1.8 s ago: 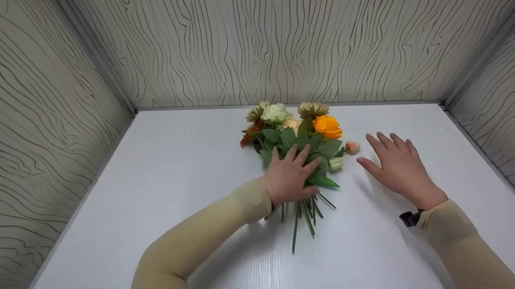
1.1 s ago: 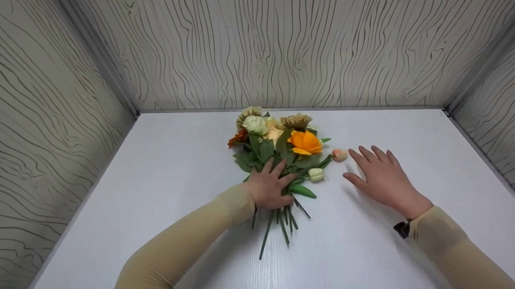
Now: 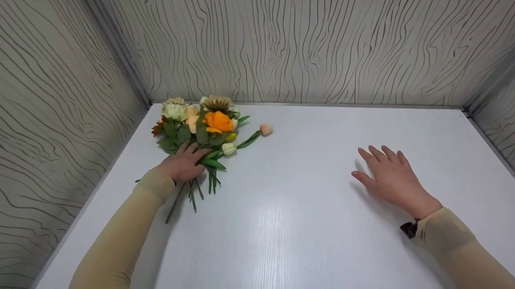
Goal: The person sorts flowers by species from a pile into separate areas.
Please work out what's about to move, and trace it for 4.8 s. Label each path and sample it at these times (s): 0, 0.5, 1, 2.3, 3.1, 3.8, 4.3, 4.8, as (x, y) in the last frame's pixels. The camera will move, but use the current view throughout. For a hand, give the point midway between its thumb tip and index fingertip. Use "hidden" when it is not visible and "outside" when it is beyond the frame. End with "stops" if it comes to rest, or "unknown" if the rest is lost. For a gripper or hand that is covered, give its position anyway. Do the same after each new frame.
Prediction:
orange rose: (205, 144) (206, 144) (204, 145) (250, 104) (296, 121) (347, 119) (433, 148) (433, 150)
left hand: (214, 164) (205, 152) (180, 167) (259, 133) (308, 147) (319, 156) (324, 166) (323, 166)
right hand: (362, 169) (375, 158) (376, 157) (345, 156) (310, 181) (366, 166) (451, 187) (432, 161)

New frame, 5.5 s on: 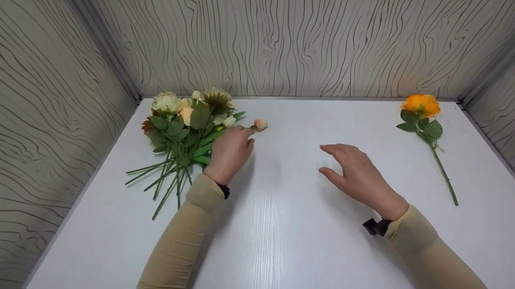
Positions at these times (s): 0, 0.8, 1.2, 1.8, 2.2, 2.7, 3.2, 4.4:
cream sunflower: (195, 133) (195, 132) (213, 124) (283, 113) (297, 121) (299, 126) (335, 119) (368, 136)
left hand: (259, 144) (199, 149) (216, 140) (290, 132) (305, 139) (307, 143) (310, 145) (309, 155)
right hand: (327, 166) (317, 175) (318, 174) (312, 174) (308, 181) (309, 180) (346, 161) (380, 167)

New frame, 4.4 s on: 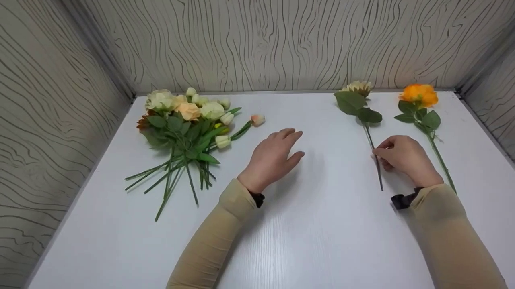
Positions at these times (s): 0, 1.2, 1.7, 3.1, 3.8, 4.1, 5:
white rose: (167, 133) (164, 134) (164, 135) (298, 113) (302, 117) (305, 116) (432, 129)
left hand: (307, 150) (182, 148) (181, 149) (301, 132) (308, 134) (312, 135) unknown
right hand: (379, 159) (307, 185) (308, 184) (314, 165) (314, 166) (320, 162) (440, 156)

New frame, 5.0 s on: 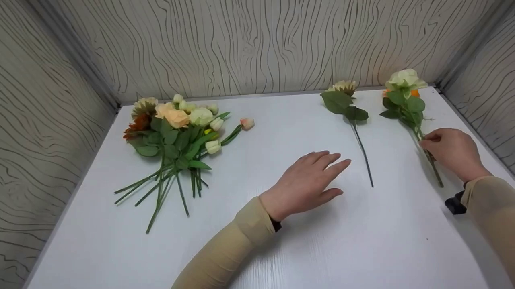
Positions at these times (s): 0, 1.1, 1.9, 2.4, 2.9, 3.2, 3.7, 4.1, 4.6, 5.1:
white rose: (415, 124) (403, 127) stops
peach rose: (171, 149) (171, 149) (171, 149) (171, 149) (171, 149) (169, 151) (168, 147) (207, 125) (275, 110) (274, 113)
right hand: (424, 149) (422, 158) (410, 143) (324, 160) (285, 180) (287, 177) (289, 173) (288, 170) (290, 163) (292, 160)

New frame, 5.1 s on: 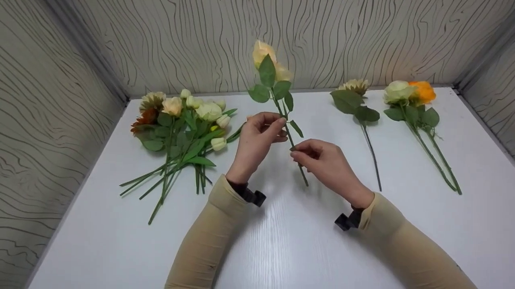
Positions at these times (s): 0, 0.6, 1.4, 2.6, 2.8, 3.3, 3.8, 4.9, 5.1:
peach rose: (281, 112) (365, 101) (430, 131) stops
white rose: (188, 144) (188, 144) (188, 144) (188, 144) (188, 144) (188, 144) (184, 151) (281, 123) (284, 126)
left hand: (290, 127) (343, 167) (358, 194) (329, 176) (282, 157) (190, 156) (189, 159) (280, 126) (284, 129)
right hand: (298, 161) (378, 140) (447, 162) (356, 147) (324, 157) (280, 191) (281, 189) (289, 168) (289, 168)

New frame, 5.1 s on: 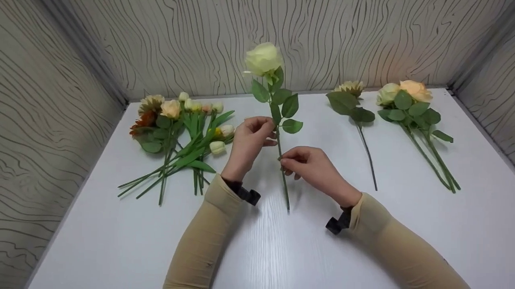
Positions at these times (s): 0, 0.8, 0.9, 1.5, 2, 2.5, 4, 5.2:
white rose: (277, 125) (290, 124) (303, 118) (459, 113) (445, 133) stops
left hand: (280, 130) (292, 134) (301, 138) (358, 201) (357, 203) (355, 203) (213, 150) (171, 154)
right hand: (286, 168) (300, 158) (313, 153) (460, 141) (457, 156) (453, 159) (301, 168) (276, 179)

